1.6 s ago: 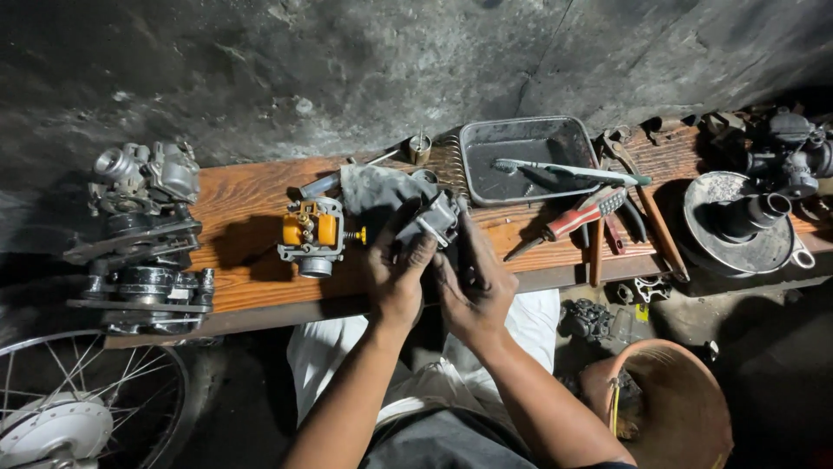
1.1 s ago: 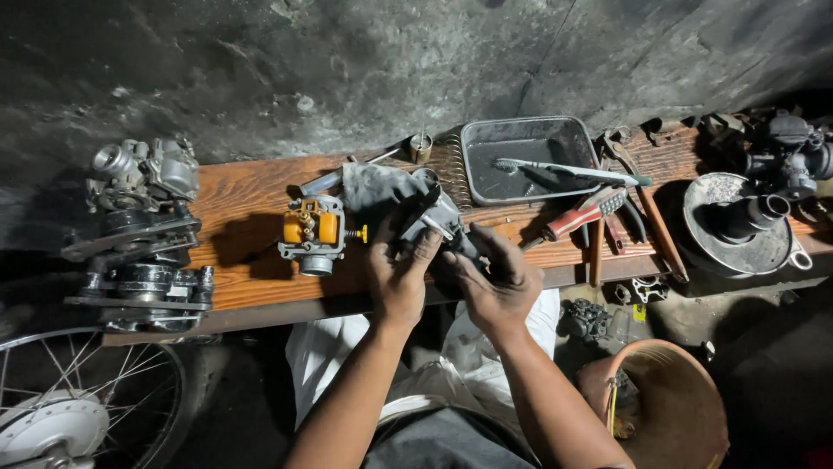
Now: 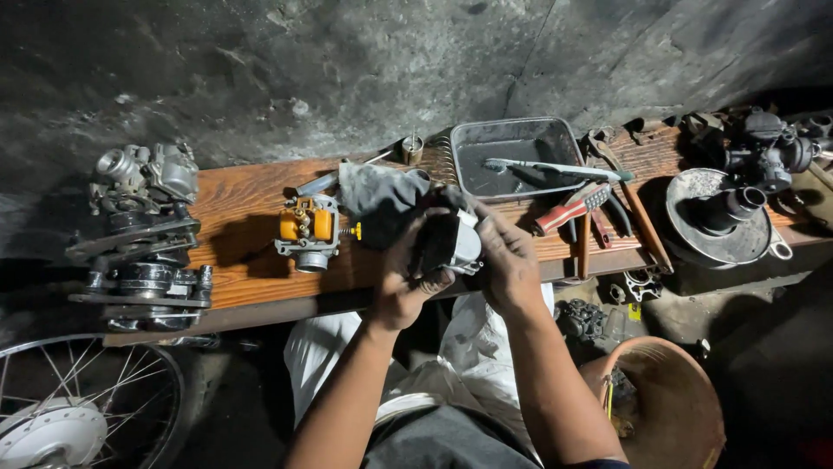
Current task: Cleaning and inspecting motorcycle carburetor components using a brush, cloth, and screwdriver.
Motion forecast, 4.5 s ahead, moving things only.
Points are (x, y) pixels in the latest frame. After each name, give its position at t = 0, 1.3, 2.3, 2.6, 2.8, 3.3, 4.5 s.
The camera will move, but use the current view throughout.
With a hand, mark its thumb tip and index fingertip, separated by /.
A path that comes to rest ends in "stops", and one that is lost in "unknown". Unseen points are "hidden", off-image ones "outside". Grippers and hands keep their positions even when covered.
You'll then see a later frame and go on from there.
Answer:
grey metal carburetor float bowl: (452, 244) (419, 238) (410, 249) (356, 247) (312, 238) (272, 232) (280, 236)
carburetor body with yellow floats: (310, 233) (310, 233) (310, 233) (310, 233) (310, 233) (310, 233) (309, 253)
dirty grey cloth: (388, 203) (398, 209) (440, 229) stops
left hand: (460, 272)/(444, 212) (444, 258)/(407, 205) (423, 275)/(375, 215) (383, 274)/(334, 205) (334, 271)/(284, 205) (279, 260)/(246, 197) (271, 256)/(259, 211)
right hand: (478, 211)/(462, 189) (493, 236)/(480, 196) (440, 279)/(434, 222) (359, 288)/(374, 212) (350, 274)/(341, 196) (291, 264)/(300, 195) (292, 258)/(296, 210)

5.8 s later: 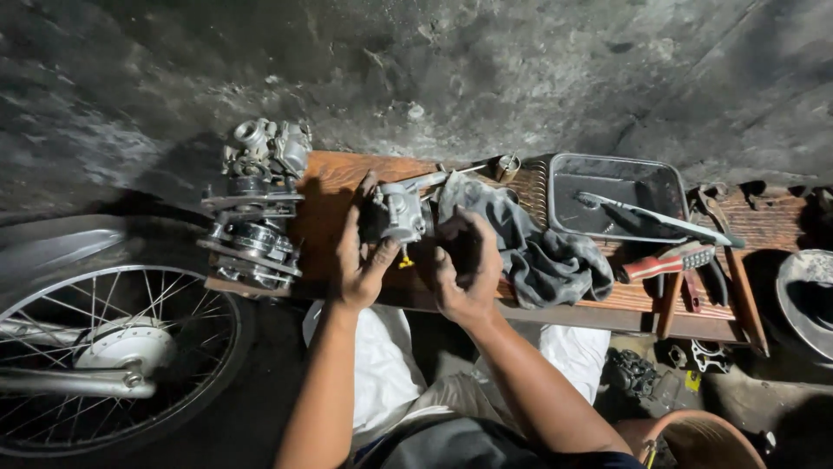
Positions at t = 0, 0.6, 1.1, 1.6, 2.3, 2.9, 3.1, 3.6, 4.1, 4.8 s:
carburetor body with yellow floats: (402, 227) (407, 207) (404, 198) (413, 198) (419, 204) (423, 202) (424, 204) (423, 205) (421, 200) (415, 199)
dirty grey cloth: (534, 248) (534, 248) (534, 248) (503, 231) (572, 270) (572, 258) (568, 254) (565, 230) (529, 203) (529, 203)
left hand: (404, 237)/(379, 194) (404, 247)/(379, 204) (419, 248)/(381, 186) (420, 258)/(387, 198) (419, 259)/(386, 200) (422, 258)/(386, 201) (422, 260)/(385, 200) (439, 258)/(399, 206) (439, 254)/(403, 205) (436, 253)/(405, 211)
right hand: (446, 248)/(456, 214) (435, 240)/(436, 218) (434, 244)/(432, 226) (466, 246)/(485, 198) (587, 295)/(577, 280) (562, 285)/(573, 266) (565, 286)/(575, 264) (550, 256)/(560, 238) (508, 204)/(514, 199) (514, 204)/(515, 191)

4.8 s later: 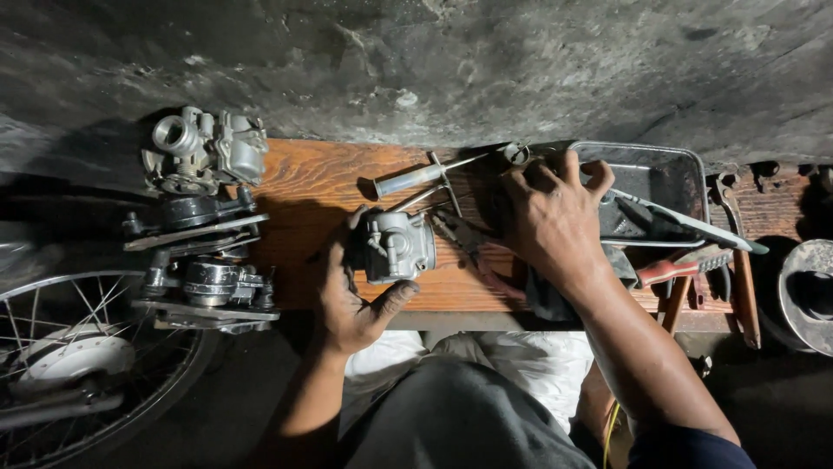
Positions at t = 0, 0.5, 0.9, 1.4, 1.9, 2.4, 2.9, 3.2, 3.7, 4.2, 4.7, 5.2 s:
left hand: (431, 286)/(388, 236) (426, 286)/(384, 231) (424, 287)/(381, 231) (409, 290)/(358, 217) (424, 283)/(379, 226) (423, 282)/(371, 221) (424, 285)/(381, 229) (407, 290)/(358, 218) (425, 285)/(375, 227) (411, 291)/(355, 220) (408, 290)/(356, 217) (422, 283)/(376, 227)
right hand: (515, 202)/(514, 184) (509, 207)/(521, 182) (489, 233)/(490, 226) (430, 265)/(434, 266) (428, 271)/(430, 275) (423, 274)/(420, 271) (423, 268)/(418, 271) (418, 267)/(420, 270) (423, 271)/(428, 274) (430, 262)/(429, 267) (435, 266)/(431, 276) (440, 282)/(441, 271)

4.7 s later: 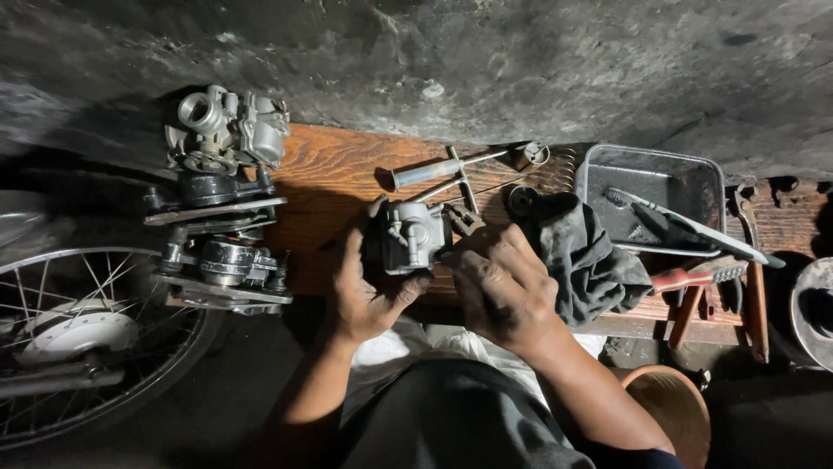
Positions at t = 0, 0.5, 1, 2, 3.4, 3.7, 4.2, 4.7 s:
grey metal carburetor float bowl: (411, 237) (408, 234) (412, 234) (414, 233) (416, 230) (417, 229) (412, 227) (400, 225)
carburetor body with yellow floats: (420, 240) (417, 236) (423, 236) (424, 235) (425, 233) (425, 233) (417, 239) (401, 241)
left hand: (428, 281)/(380, 205) (441, 275)/(399, 216) (442, 273)/(404, 220) (444, 271)/(405, 214) (444, 272)/(405, 223) (438, 269)/(406, 216) (381, 254)/(380, 204) (411, 285)/(367, 231)
right hand: (462, 258)/(457, 268) (461, 275)/(463, 264) (523, 238)/(529, 204) (513, 222)/(520, 200) (523, 214)/(530, 196) (523, 218)/(531, 194) (524, 219)/(532, 198) (453, 291)/(449, 293)

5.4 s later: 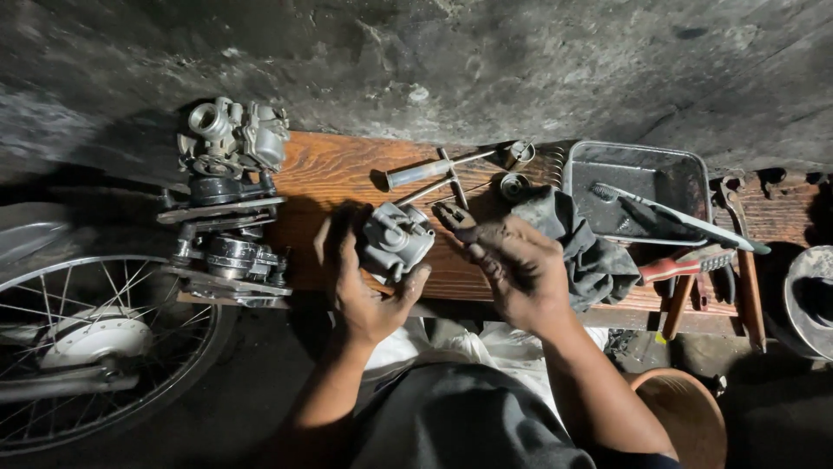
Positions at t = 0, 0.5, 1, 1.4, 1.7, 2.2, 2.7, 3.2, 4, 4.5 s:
carburetor body with yellow floats: (397, 250) (398, 247) (396, 247) (396, 245) (399, 246) (402, 241) (408, 232) stops
screwdriver with stars-and-stripes handle: (681, 264) (681, 264) (681, 264) (681, 264) (681, 264) (681, 264) (681, 264) (681, 264) (740, 272) (766, 265)
left hand: (430, 261)/(355, 209) (421, 278)/(368, 216) (423, 278)/(373, 219) (427, 280)/(379, 219) (432, 283)/(379, 224) (435, 273)/(384, 209) (433, 296)/(360, 222) (692, 312)/(729, 295) (720, 285)/(718, 273) (701, 285)/(706, 256)
right hand: (470, 245)/(470, 249) (460, 239)/(456, 248) (447, 239)/(440, 256) (446, 245)/(447, 252) (452, 252)/(451, 257) (447, 273)/(447, 253) (566, 295)/(576, 252) (753, 272)/(800, 265) (771, 258)/(828, 274) (804, 297)/outside

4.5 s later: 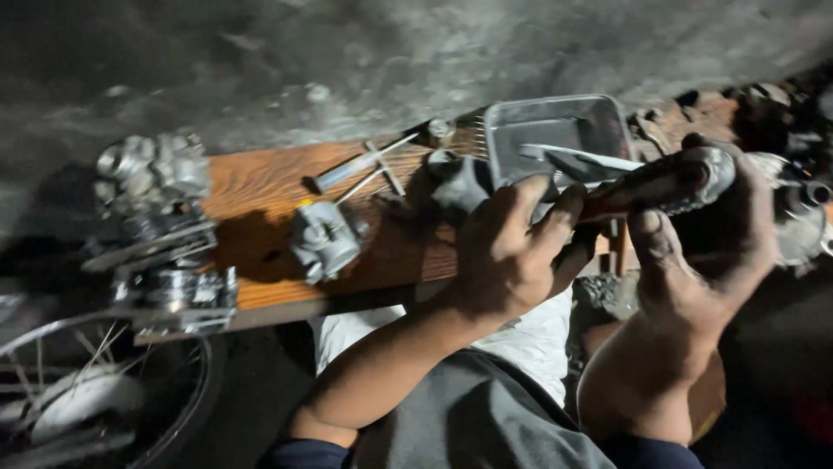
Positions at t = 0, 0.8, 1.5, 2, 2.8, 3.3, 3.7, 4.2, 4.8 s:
grey metal carburetor float bowl: (324, 240) (320, 248) (324, 251) (331, 252) (378, 235) (359, 206) stops
carburetor body with yellow floats: (331, 241) (327, 253) (331, 256) (336, 258) (386, 235) (367, 209) (370, 208) stops
screwdriver with stars-and-stripes handle: (638, 191) (365, 182) (377, 184) (355, 201) (460, 172) (458, 144) (470, 155) (476, 164) (479, 166)
left hand: (577, 227)/(572, 199) (333, 274)/(291, 251) (340, 264)/(291, 233) (341, 266)/(304, 237) (389, 254)/(343, 212) (373, 230)/(339, 174) (371, 203)/(351, 156) (379, 211)/(367, 170) (366, 213)/(355, 165)
right hand: (650, 215)/(711, 141) (340, 221)/(340, 109) (352, 223)/(357, 112) (328, 253)/(285, 148) (443, 182)/(479, 86) (469, 130)/(476, 67) (472, 131)/(485, 108) (477, 137)/(486, 111) (488, 129)/(493, 99)

